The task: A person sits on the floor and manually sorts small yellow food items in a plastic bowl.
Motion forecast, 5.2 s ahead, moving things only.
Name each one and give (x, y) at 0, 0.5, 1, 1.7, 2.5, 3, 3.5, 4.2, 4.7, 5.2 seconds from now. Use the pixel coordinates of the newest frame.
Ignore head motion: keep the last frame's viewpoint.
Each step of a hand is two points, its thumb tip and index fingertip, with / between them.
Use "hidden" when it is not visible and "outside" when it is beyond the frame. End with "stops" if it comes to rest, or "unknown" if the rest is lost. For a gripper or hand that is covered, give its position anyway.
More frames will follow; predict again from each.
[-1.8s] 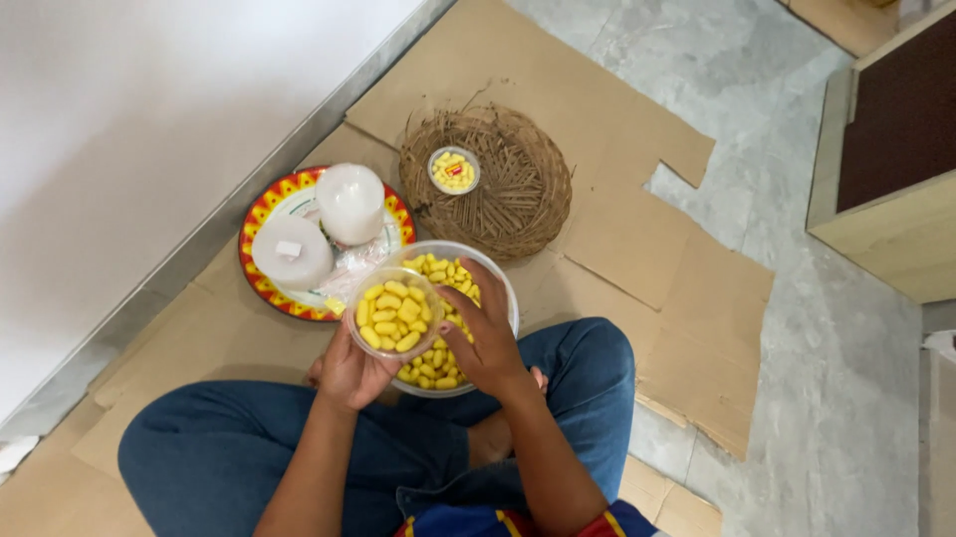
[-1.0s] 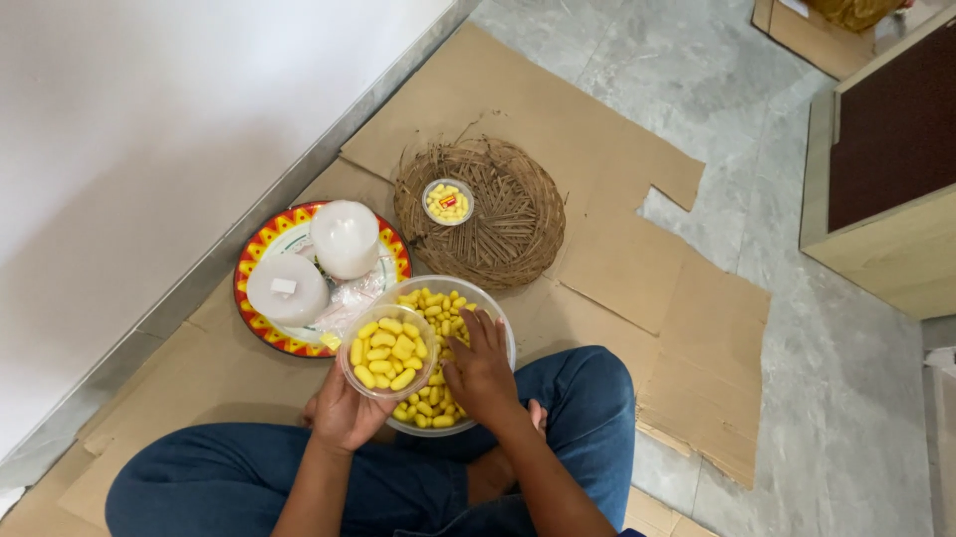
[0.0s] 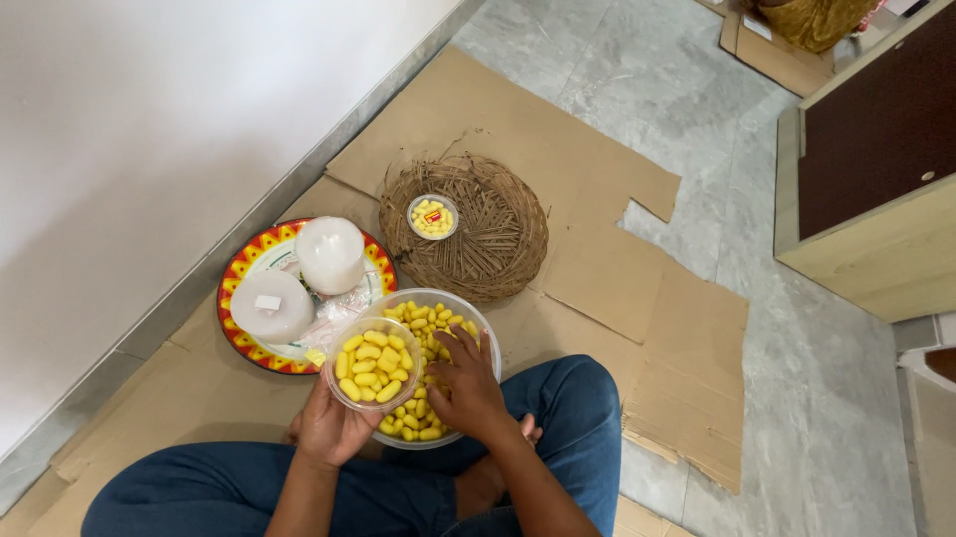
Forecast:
right hand: (433, 389)/(428, 373) (437, 395)/(425, 380) (437, 403)/(423, 381) (440, 400)/(426, 389) (437, 400)/(428, 389) (437, 396)/(427, 385) (434, 404)/(430, 392) stops

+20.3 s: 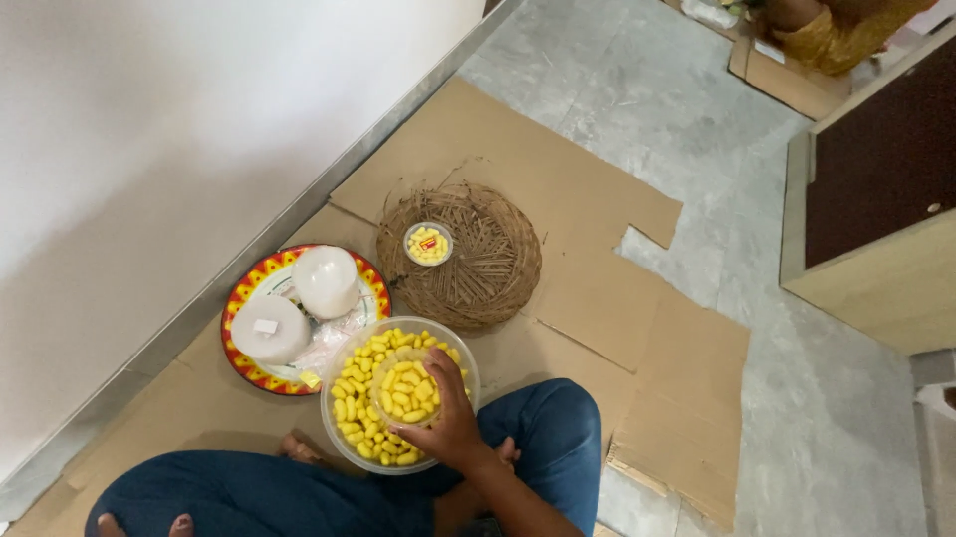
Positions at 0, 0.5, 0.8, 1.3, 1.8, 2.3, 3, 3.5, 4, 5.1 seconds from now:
small clear plastic cup of yellow pieces: (409, 389) (409, 382) (394, 395) (346, 394) (342, 393) (353, 394) (347, 394) stops
right hand: (395, 427)/(424, 365) (394, 420)/(428, 357) (381, 436)/(415, 364) (386, 437)/(420, 347) (424, 361)/(421, 348) (422, 336)/(414, 325) (360, 422)/(356, 406) (358, 426)/(355, 411) (355, 423)/(348, 414) (434, 369)/(428, 355)

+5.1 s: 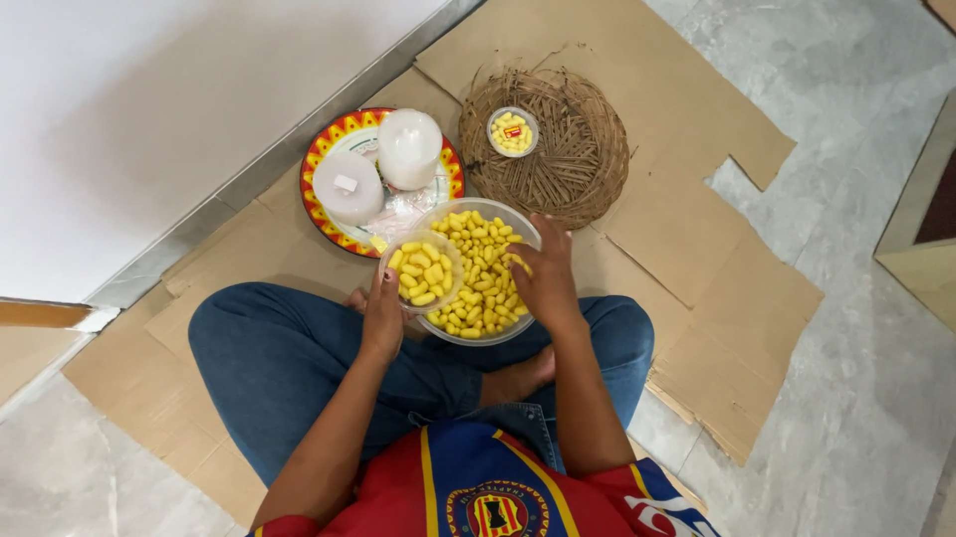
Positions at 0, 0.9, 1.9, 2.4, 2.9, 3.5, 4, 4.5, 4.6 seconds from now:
right hand: (512, 265)/(509, 250) (475, 239)/(476, 227) (432, 263)/(433, 248) (425, 263)/(416, 253) (431, 265)/(434, 254) (428, 270)/(433, 258) (426, 270)/(426, 255) (419, 267)/(409, 259) (418, 265)/(408, 257)

